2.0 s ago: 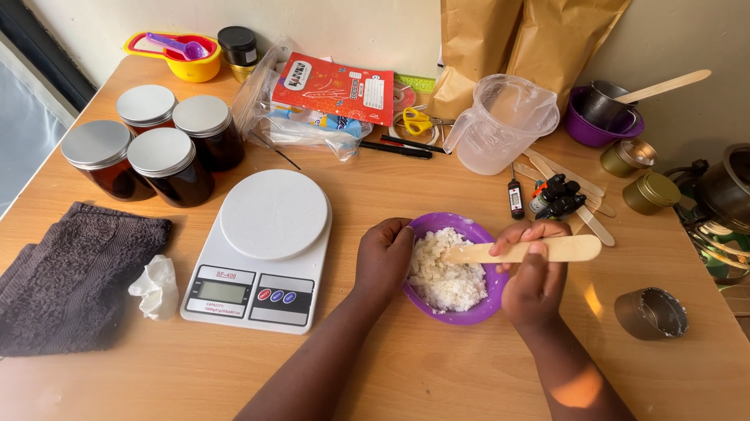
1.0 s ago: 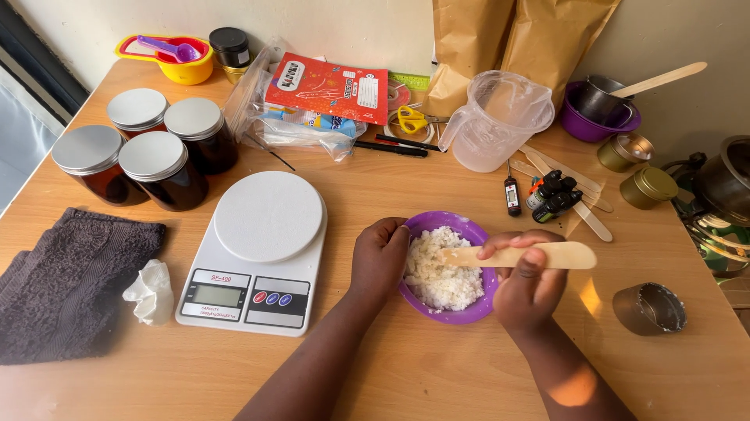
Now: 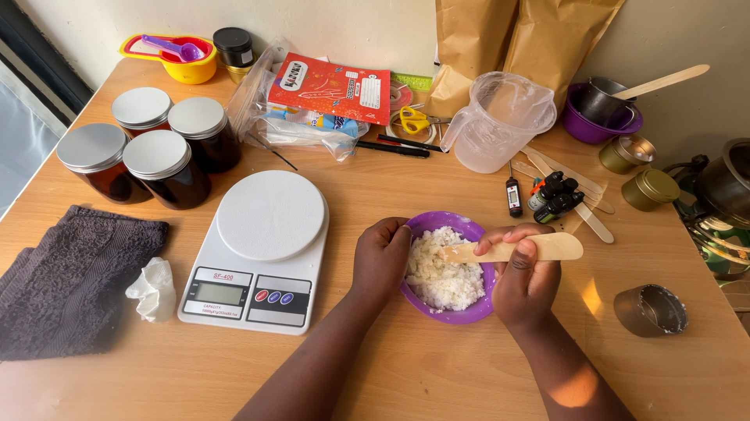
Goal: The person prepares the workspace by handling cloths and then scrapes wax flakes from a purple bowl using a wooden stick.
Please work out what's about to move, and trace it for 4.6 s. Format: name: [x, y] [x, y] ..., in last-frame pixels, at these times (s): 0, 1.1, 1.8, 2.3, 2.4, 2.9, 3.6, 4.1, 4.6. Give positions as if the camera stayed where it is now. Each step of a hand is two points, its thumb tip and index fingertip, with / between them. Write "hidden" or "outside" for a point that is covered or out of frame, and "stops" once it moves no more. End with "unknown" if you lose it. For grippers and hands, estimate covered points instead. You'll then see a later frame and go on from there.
flat wooden stirring stick: [512, 250] [501, 271] [499, 258] [490, 256] [488, 258] [473, 264] [518, 253] [496, 269] [495, 264]
right hand: [528, 241]/[507, 244] [502, 276]/[478, 268] [511, 262]/[491, 256] [499, 256]/[481, 254] [495, 256]/[478, 255] [461, 264]/[449, 267] [531, 247]/[510, 247] [495, 268]/[476, 262] [500, 268]/[482, 261]

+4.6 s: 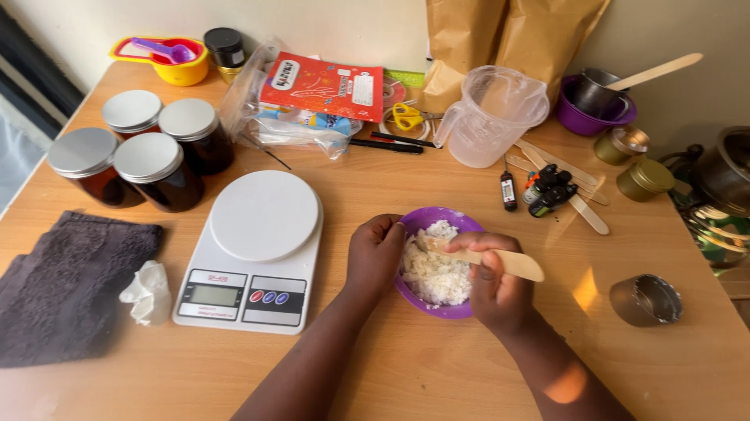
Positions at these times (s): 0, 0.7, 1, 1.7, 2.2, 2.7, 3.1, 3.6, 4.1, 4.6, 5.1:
flat wooden stirring stick: [486, 257] [487, 254] [486, 252] [471, 265] [525, 243] [492, 227] [503, 238] [497, 258] [525, 233] [543, 249] [519, 231]
right hand: [491, 261]/[474, 255] [493, 253]/[476, 252] [487, 248]/[471, 251] [467, 255]/[448, 256] [524, 234]/[518, 230] [508, 225]/[491, 219] [517, 233]/[507, 235] [514, 260]/[497, 247] [533, 232]/[532, 227] [544, 244]/[540, 243] [532, 221]/[509, 212]

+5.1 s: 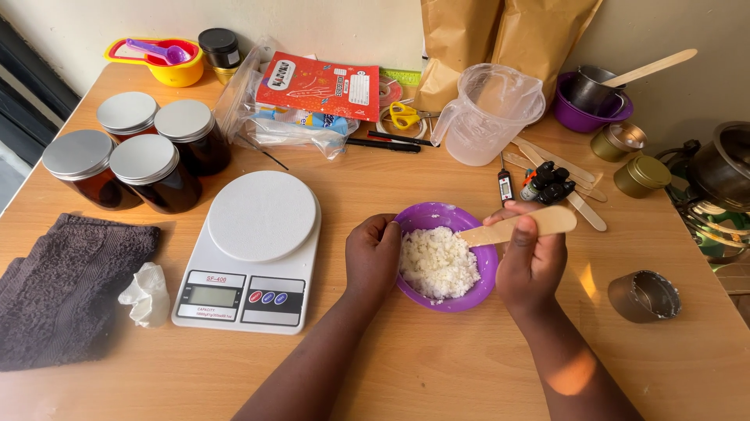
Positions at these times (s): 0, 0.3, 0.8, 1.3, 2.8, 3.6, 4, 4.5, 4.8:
flat wooden stirring stick: [516, 228] [524, 214] [507, 217] [510, 216] [517, 226] [529, 247] [485, 248] [475, 255] [498, 246]
right hand: [529, 218]/[505, 209] [544, 198]/[525, 195] [519, 203]/[513, 191] [528, 202]/[522, 192] [515, 225]/[522, 218] [528, 247]/[535, 207] [486, 252]/[502, 215] [461, 254]/[473, 245] [498, 244]/[506, 238]

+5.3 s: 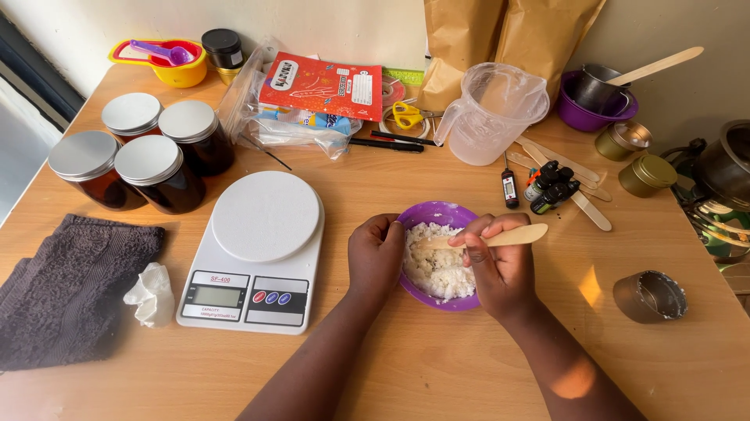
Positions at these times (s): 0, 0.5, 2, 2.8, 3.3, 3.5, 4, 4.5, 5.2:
flat wooden stirring stick: [483, 240] [570, 231] [514, 239] [557, 237] [511, 239] [492, 253] [506, 248] [480, 247] [530, 256]
right hand: [474, 238]/[489, 237] [590, 229]/[585, 187] [517, 234]/[512, 229] [570, 232]/[557, 222] [476, 244]/[492, 247] [469, 250]/[486, 252] [490, 244]/[501, 247] [458, 247]/[472, 245] [514, 247]/[526, 250]

